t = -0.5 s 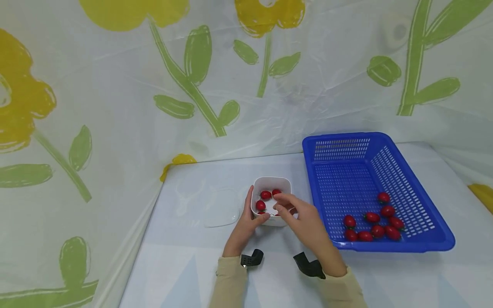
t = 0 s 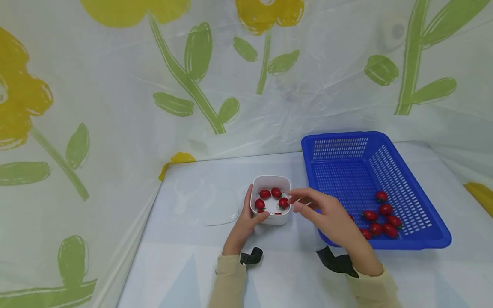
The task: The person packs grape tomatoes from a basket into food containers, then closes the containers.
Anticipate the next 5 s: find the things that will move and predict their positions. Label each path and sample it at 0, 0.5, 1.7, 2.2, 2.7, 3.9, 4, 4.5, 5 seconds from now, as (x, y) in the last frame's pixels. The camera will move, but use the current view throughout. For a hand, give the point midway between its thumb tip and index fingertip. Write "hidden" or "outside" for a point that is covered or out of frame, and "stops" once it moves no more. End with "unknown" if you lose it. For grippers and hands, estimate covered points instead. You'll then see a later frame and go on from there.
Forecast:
red grape tomato: (381, 196) (381, 196) (381, 196) (381, 196) (378, 194) (368, 197) (369, 196) (367, 185) (354, 177)
right hand: (291, 200) (309, 200) (367, 190) (372, 194) (370, 198) (364, 205) (363, 203) (362, 189) (349, 182)

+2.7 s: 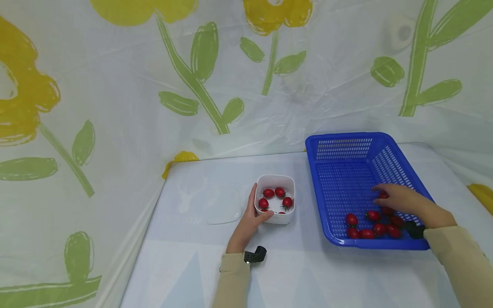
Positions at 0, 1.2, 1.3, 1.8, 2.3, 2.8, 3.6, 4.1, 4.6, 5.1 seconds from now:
red grape tomato: (383, 195) (373, 198) (373, 197) (373, 186) (361, 179) (330, 178) (292, 183) (281, 189) (272, 194) (275, 202)
right hand: (373, 198) (367, 205) (367, 204) (367, 190) (355, 183) (324, 179) (285, 185) (273, 192) (269, 196) (268, 195)

